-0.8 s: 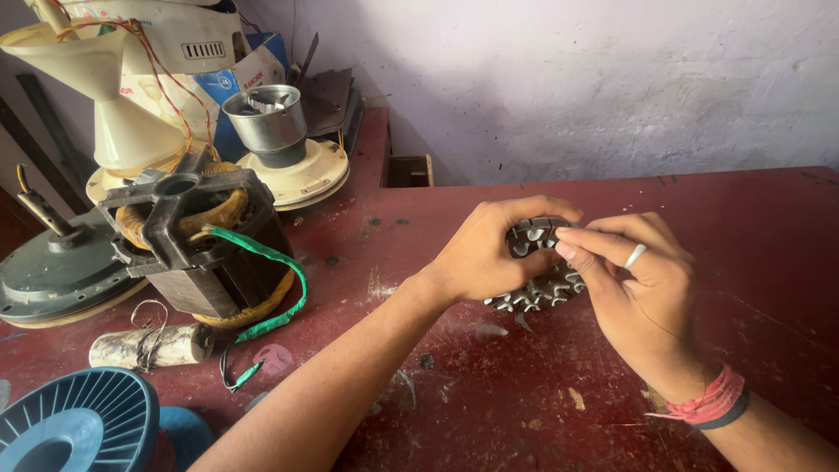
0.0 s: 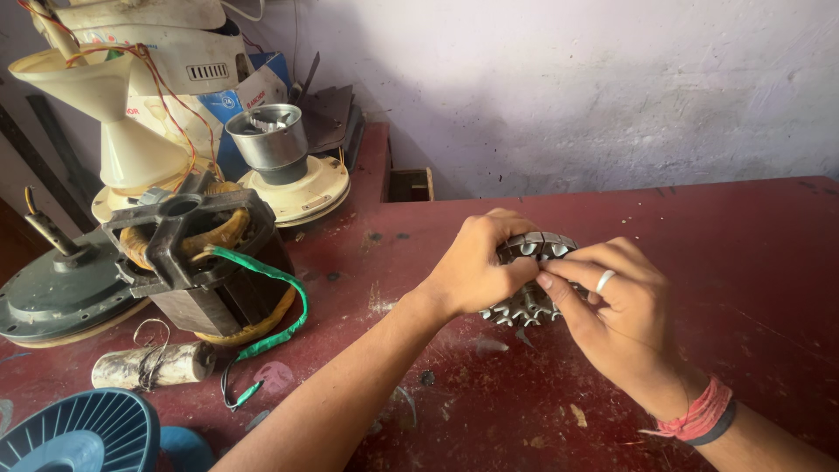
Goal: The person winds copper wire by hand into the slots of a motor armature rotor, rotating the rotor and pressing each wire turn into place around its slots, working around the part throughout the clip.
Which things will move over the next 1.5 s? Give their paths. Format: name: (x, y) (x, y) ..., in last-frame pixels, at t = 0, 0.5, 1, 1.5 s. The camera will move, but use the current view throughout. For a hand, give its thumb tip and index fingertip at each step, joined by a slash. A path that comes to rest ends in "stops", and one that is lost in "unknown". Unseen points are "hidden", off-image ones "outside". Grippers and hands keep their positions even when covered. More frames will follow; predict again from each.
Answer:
thin copper winding wire: (539, 266) (512, 289) (506, 311) (496, 356)
left hand: (526, 267)/(537, 244) (510, 256)/(518, 236) (536, 257)/(525, 246) (541, 273)/(535, 260)
right hand: (545, 278)/(545, 268) (500, 340)/(496, 329) (488, 357)/(490, 353) outside

